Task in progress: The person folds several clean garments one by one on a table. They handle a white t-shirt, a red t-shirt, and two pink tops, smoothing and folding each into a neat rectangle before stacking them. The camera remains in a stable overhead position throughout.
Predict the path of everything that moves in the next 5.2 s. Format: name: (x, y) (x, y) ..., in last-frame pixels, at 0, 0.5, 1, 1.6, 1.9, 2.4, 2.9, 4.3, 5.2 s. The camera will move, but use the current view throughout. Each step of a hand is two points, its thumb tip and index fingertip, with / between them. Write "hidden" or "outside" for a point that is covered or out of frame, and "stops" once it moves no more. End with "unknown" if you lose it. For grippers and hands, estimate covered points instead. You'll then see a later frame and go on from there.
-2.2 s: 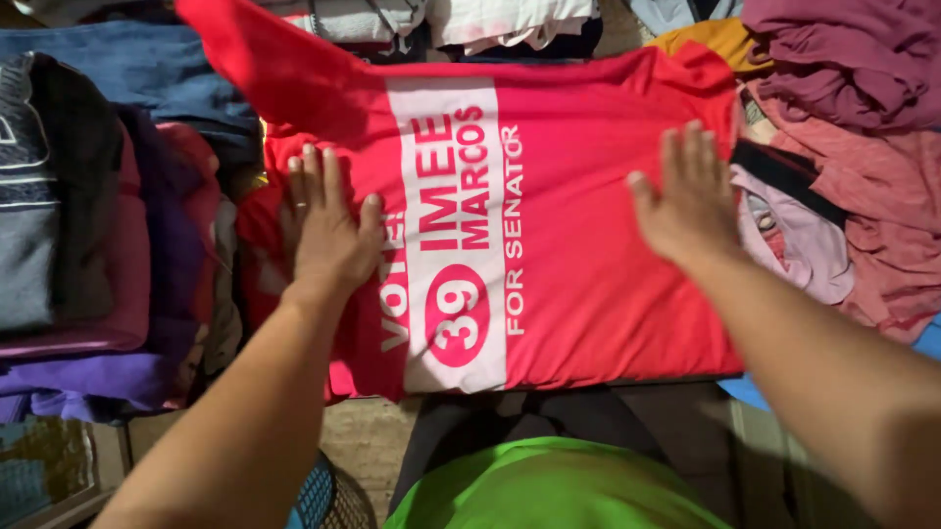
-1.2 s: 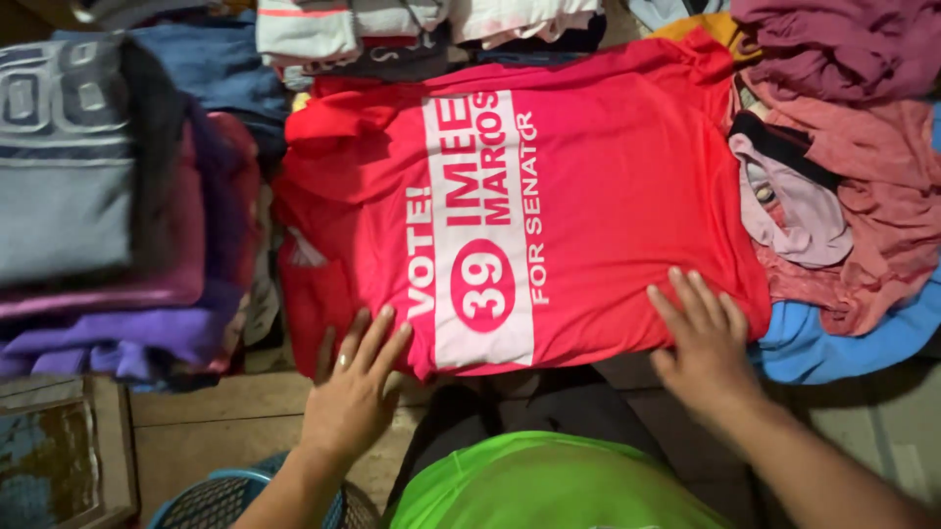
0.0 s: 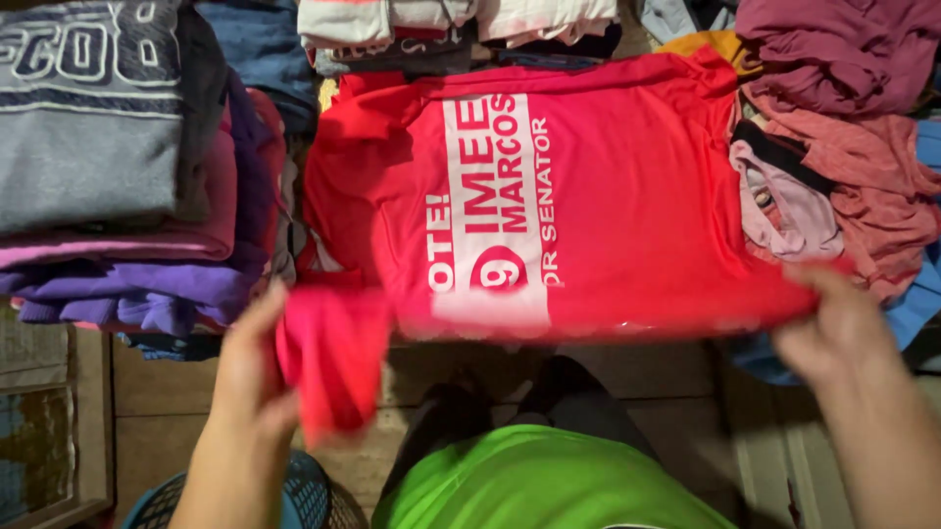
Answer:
red printed t-shirt: (532, 213) (522, 202) (535, 205) (537, 220) (552, 205) (539, 219) (556, 213) (554, 238) (541, 261)
left hand: (279, 303)/(323, 299) (358, 297)/(315, 280) (440, 284)/(416, 237) (324, 207)/(278, 164) (309, 162)/(307, 158) (313, 342)/(311, 313) (366, 236)/(359, 229) (417, 277)/(421, 267) (352, 291)/(333, 282)
right hand: (784, 267)/(768, 244) (728, 252)/(751, 259) (629, 234)/(647, 187) (490, 220)/(492, 199) (415, 184)/(418, 187) (435, 312)/(414, 286) (572, 169)/(570, 141) (731, 212)/(721, 210) (716, 240)/(737, 248)

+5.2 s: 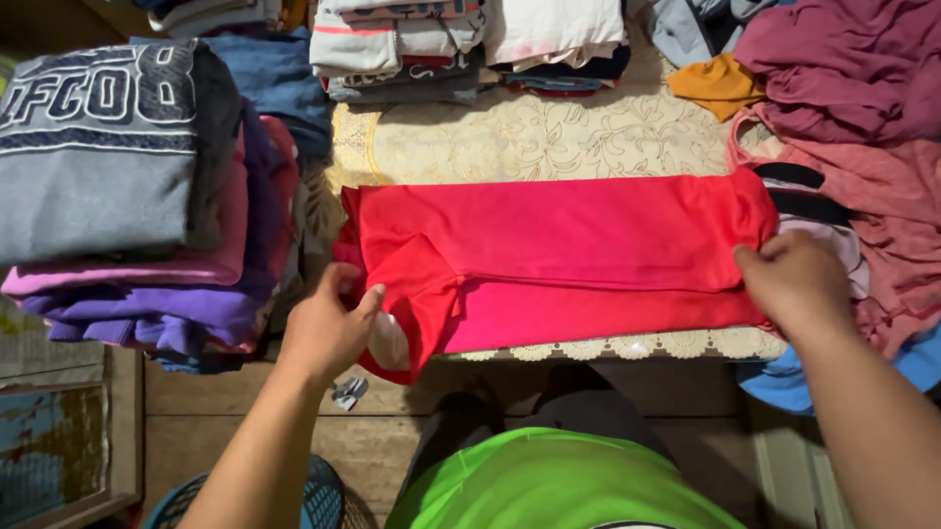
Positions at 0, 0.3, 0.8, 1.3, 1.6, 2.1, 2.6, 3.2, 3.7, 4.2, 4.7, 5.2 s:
red printed t-shirt: (559, 264) (569, 263) (561, 272) (561, 269) (561, 263) (553, 272) (553, 265) (539, 262) (527, 273) (547, 271) (566, 252) (521, 250)
left hand: (372, 292)/(353, 282) (380, 333)/(369, 320) (346, 356)/(336, 334) (334, 337)/(336, 323) (372, 256)/(326, 233) (396, 252)/(350, 211) (479, 244)/(448, 195) (535, 245)/(516, 195) (644, 295)/(645, 243) (668, 248)/(654, 203) (645, 194)/(668, 201) (586, 218)/(573, 181)
right hand: (740, 244)/(762, 252) (532, 291)/(534, 280) (432, 384)/(413, 361) (431, 342)/(445, 337) (503, 246)/(517, 209) (746, 202)/(765, 221) (770, 196)/(780, 205) (759, 270)/(777, 278) (710, 237)/(746, 249) (749, 227)/(724, 214) (709, 179)/(690, 182) (625, 230)/(637, 195)

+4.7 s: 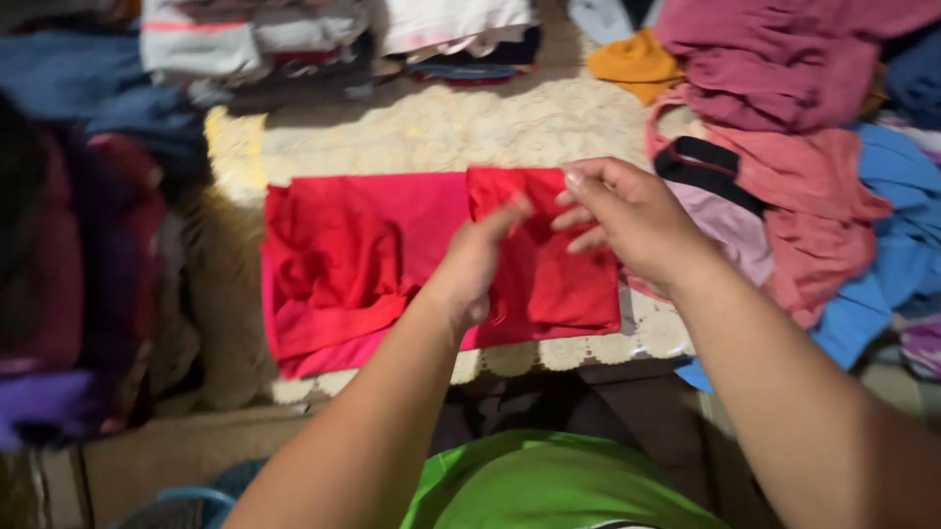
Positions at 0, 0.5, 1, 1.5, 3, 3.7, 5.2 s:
red printed t-shirt: (441, 262) (401, 255) (427, 236) (356, 230) (153, 143) (143, 165) outside
mauve-pink strappy top: (772, 62) (772, 62) (772, 62) (772, 62) (772, 62) (772, 62) (748, 4)
left hand: (510, 201)/(541, 201) (443, 237)/(421, 193) (261, 220)/(223, 207) (198, 237)/(205, 267) outside outside outside
right hand: (576, 183)/(561, 181) (498, 237)/(509, 194) (515, 206)/(511, 186) (321, 245)/(344, 241) outside outside (849, 32)/(789, 17)

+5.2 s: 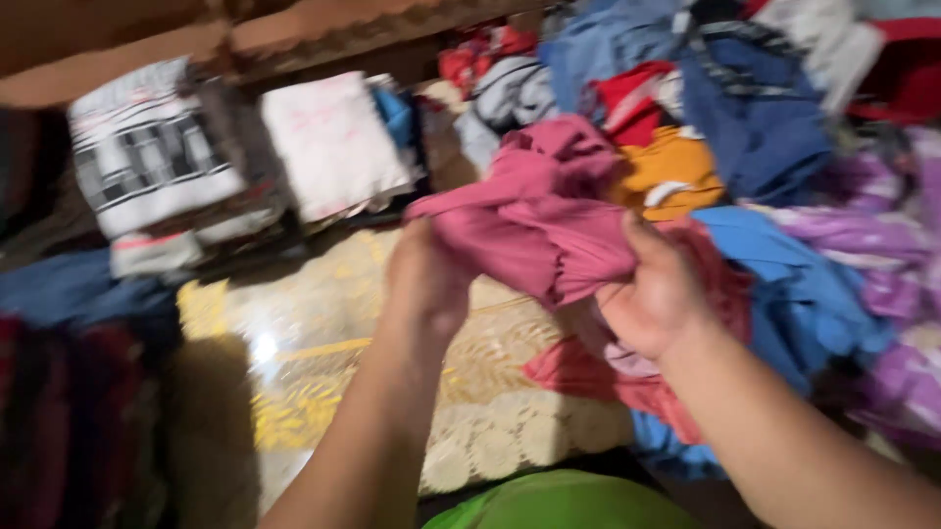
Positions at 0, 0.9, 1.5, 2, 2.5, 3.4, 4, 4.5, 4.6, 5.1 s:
mauve-pink strappy top: (532, 213) (257, 431) (304, 454) (359, 421) (322, 518) (326, 370) (250, 435) (314, 312) (276, 292) (303, 396)
left hand: (427, 213)/(460, 199) (377, 358)/(396, 335) (76, 433)/(244, 375) (205, 457)/(215, 472) (392, 408)/(407, 343) (146, 317)/(177, 269) outside/(79, 336) (11, 369)/(13, 335) outside (41, 257)/(100, 244)
right hand: (626, 212)/(585, 204) (307, 513)/(313, 463) (453, 280)/(430, 302) (532, 306)/(518, 300) (434, 378)/(421, 388) (521, 182)/(477, 192) (492, 353)/(470, 334) (598, 189)/(606, 159) (593, 157)/(594, 132) (450, 218)/(395, 210)

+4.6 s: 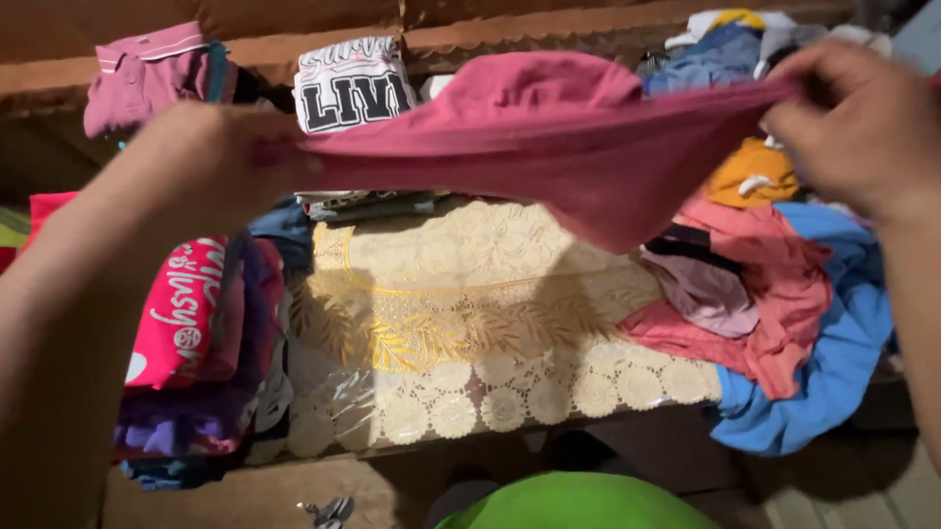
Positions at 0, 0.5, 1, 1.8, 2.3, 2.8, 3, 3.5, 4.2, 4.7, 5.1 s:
mauve-pink strappy top: (581, 140) (541, 240) (559, 224) (525, 155) (514, 235) (447, 239) (500, 149) (473, 167) (468, 343) (479, 372) (482, 369)
left hand: (312, 161)/(301, 144) (347, 127)/(369, 134) (514, 242)/(488, 196) (281, 98)/(303, 99) (491, 206)/(497, 173) (221, 159)/(242, 150) (177, 69)/(192, 76) (136, 56)/(133, 62) (276, 437)/(299, 415) (336, 329)/(351, 328) (370, 419)/(325, 435)
right hand: (769, 111)/(773, 95) (726, 96)/(638, 119) (617, 153)/(561, 174) (780, 79)/(742, 62) (547, 204)/(501, 192) (641, 249)/(634, 227) (745, 129)/(733, 115) (730, 161)/(723, 128) (674, 424)/(677, 406) (616, 328)/(623, 296) (612, 409)/(614, 419)

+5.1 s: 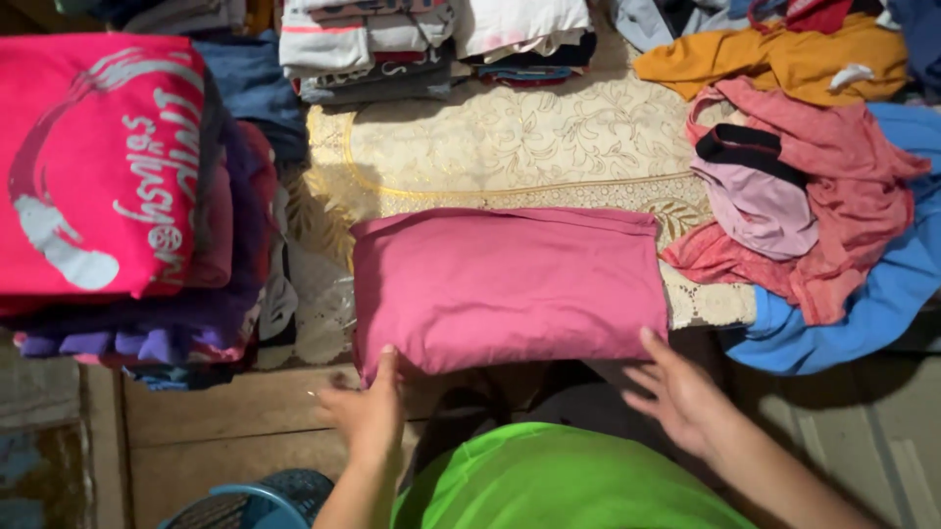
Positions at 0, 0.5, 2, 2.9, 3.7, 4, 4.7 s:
mauve-pink strappy top: (507, 291) (496, 189) (508, 202) (546, 283) (591, 171) (554, 275) (543, 212)
left hand: (387, 345)/(340, 359) (315, 156)/(327, 169) (287, 226)/(294, 231) (623, 226)/(623, 221) (528, 230)/(543, 198) (498, 378)/(520, 358) (554, 239)/(551, 187)
right hand: (647, 333)/(645, 341) (732, 129)/(717, 136) (734, 179)/(739, 170) (677, 260)/(674, 233) (723, 230)/(702, 226) (631, 361)/(611, 363) (575, 264)/(588, 214)

